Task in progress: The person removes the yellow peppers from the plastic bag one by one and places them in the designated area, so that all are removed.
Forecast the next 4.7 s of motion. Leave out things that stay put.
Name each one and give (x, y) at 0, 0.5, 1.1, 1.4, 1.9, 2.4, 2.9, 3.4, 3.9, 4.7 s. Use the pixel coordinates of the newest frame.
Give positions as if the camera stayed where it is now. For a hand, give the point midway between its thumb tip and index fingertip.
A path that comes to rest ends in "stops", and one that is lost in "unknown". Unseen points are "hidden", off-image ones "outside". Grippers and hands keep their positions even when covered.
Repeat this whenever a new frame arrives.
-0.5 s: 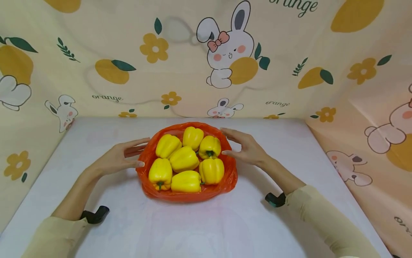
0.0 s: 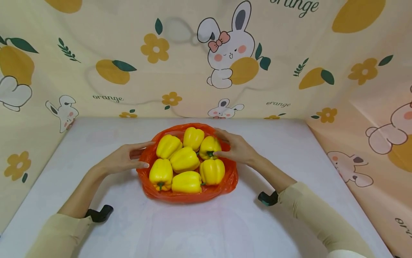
yellow bell pepper: (210, 148) (210, 147) (210, 146) (212, 143) (219, 137) (226, 132) (235, 127) (241, 126) stops
right hand: (217, 142) (212, 143) (213, 143) (214, 141) (220, 134) (227, 130) (237, 124) (243, 122) (246, 122) (249, 120)

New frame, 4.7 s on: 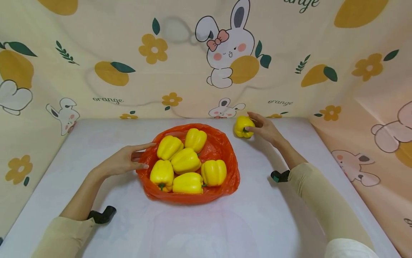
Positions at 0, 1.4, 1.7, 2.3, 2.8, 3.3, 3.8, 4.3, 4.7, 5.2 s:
yellow bell pepper: (214, 173) (214, 173) (214, 173) (214, 173) (214, 173) (212, 171) (212, 171) (219, 161) (227, 150) (237, 134)
right hand: (250, 119) (244, 134) (239, 141) (227, 158) (219, 169) (214, 170) (214, 171) (221, 160) (231, 149) (241, 134)

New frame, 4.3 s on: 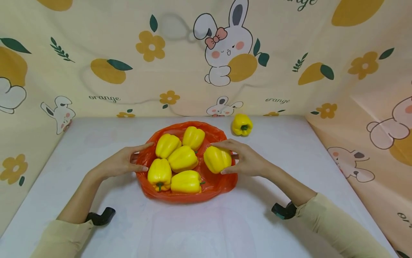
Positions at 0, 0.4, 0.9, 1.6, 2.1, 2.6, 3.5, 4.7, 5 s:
yellow bell pepper: (217, 159) (225, 148) (235, 133) (245, 122) (253, 114) (260, 112) (259, 123) stops
right hand: (220, 158) (229, 147) (239, 132) (251, 119) (259, 112) (265, 110) (265, 120) (253, 118) (244, 121)

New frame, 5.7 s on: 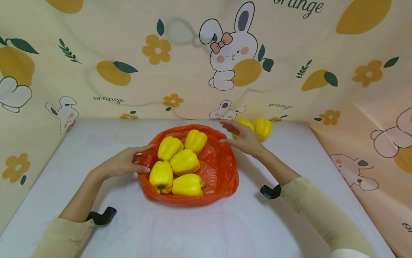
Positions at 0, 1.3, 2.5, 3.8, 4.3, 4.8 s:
yellow bell pepper: (196, 141) (195, 139) (208, 133) (249, 114) (265, 112) (279, 115)
right hand: (223, 131) (199, 139) (213, 130) (254, 111) (271, 109) (284, 113)

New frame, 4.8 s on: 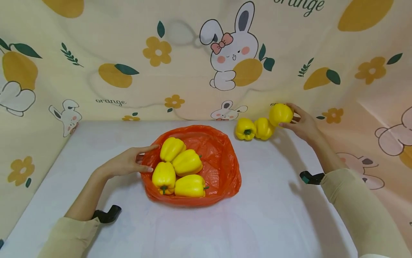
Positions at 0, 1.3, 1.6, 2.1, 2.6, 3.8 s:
yellow bell pepper: (281, 115) (282, 128) stops
right hand: (286, 112) (288, 126) (288, 125) (285, 121) (270, 125) (231, 145)

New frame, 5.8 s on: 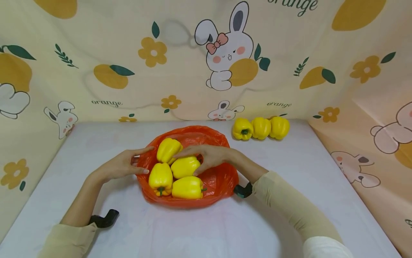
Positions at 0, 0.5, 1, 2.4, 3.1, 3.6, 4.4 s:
yellow bell pepper: (185, 166) (189, 162) (202, 152) (247, 147) stops
right hand: (187, 166) (192, 162) (205, 152) (251, 144) (253, 142) (254, 138) (243, 133)

